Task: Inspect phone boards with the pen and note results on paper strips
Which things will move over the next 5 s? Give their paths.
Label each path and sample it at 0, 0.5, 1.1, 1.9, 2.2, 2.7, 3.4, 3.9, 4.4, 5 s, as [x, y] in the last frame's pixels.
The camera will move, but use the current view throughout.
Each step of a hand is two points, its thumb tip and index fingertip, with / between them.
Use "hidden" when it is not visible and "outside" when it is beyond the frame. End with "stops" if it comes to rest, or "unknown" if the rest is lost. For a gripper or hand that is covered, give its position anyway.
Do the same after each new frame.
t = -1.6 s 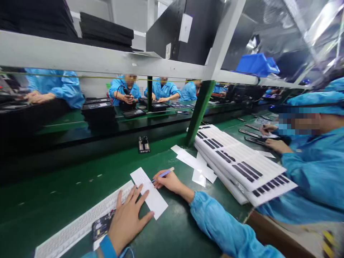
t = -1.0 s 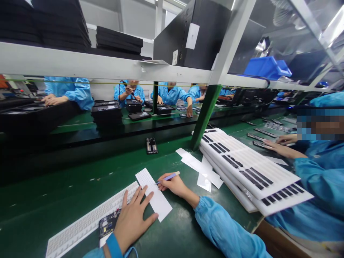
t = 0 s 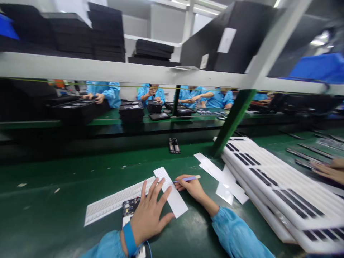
purple pen-like tweezers: [187, 179] [160, 198] [146, 204] [153, 182] [149, 182] [148, 183] [162, 257] outside outside outside
black and silver phone board: [133, 226] [133, 226] [133, 226] [133, 226] [133, 226] [133, 226] [123, 243] stops
left hand: [168, 211]/[171, 188] [124, 231]/[126, 203] [128, 236]/[127, 207] [125, 221]/[127, 209] [128, 216]/[129, 198] [129, 216]/[129, 198] outside outside outside outside
right hand: [176, 179]/[175, 180] [145, 199]/[147, 200] [130, 211]/[133, 211] [141, 184]/[144, 182] [137, 188]/[140, 188] [135, 189]/[138, 189] outside outside outside outside/[143, 256]

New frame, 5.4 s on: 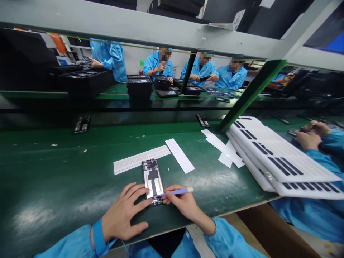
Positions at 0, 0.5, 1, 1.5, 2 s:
left hand: [145, 222]/[154, 200] [145, 222]/[154, 205] [148, 230]/[156, 203] [150, 226]/[156, 203] [148, 227]/[152, 205]
right hand: [166, 192]/[164, 193] [164, 195]/[162, 198] stops

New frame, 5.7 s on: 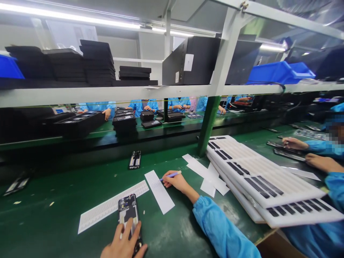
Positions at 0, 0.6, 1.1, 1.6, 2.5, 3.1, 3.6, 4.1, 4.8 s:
purple pen-like tweezers: [172, 176] [172, 177] [172, 177] [172, 177] [143, 195] [140, 197] [141, 197] [152, 181] [138, 186]
right hand: [162, 177]/[163, 179] [164, 180]/[164, 182] [164, 181]/[164, 182] [163, 180]/[163, 182] [130, 199]/[133, 200] [129, 203]/[131, 203] [131, 205]/[131, 205] [142, 182]/[145, 181] [129, 188]/[131, 190]

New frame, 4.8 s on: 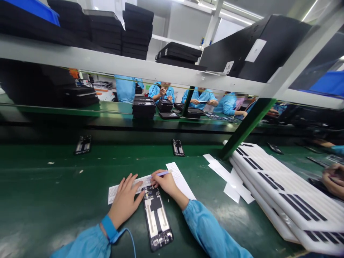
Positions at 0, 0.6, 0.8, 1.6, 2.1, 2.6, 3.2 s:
purple pen-like tweezers: [162, 173] [161, 174] [161, 174] [188, 231] stops
left hand: [143, 192]/[143, 181] [143, 192]/[143, 183] [143, 192]/[143, 183] outside/[159, 241] outside/[160, 242] outside/[161, 242] outside/[164, 243]
right hand: [154, 174]/[154, 176] [152, 179]/[152, 179] [151, 178]/[151, 179] [175, 234]/[172, 235] stops

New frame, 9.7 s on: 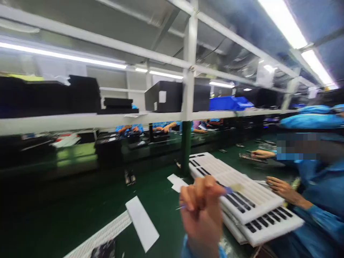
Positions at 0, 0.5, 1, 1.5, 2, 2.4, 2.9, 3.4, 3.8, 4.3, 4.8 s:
purple pen-like tweezers: [210, 197] [179, 194] [152, 192] [157, 216] [155, 211] [155, 206] [155, 207] [154, 208] [155, 207] [155, 208] [153, 221]

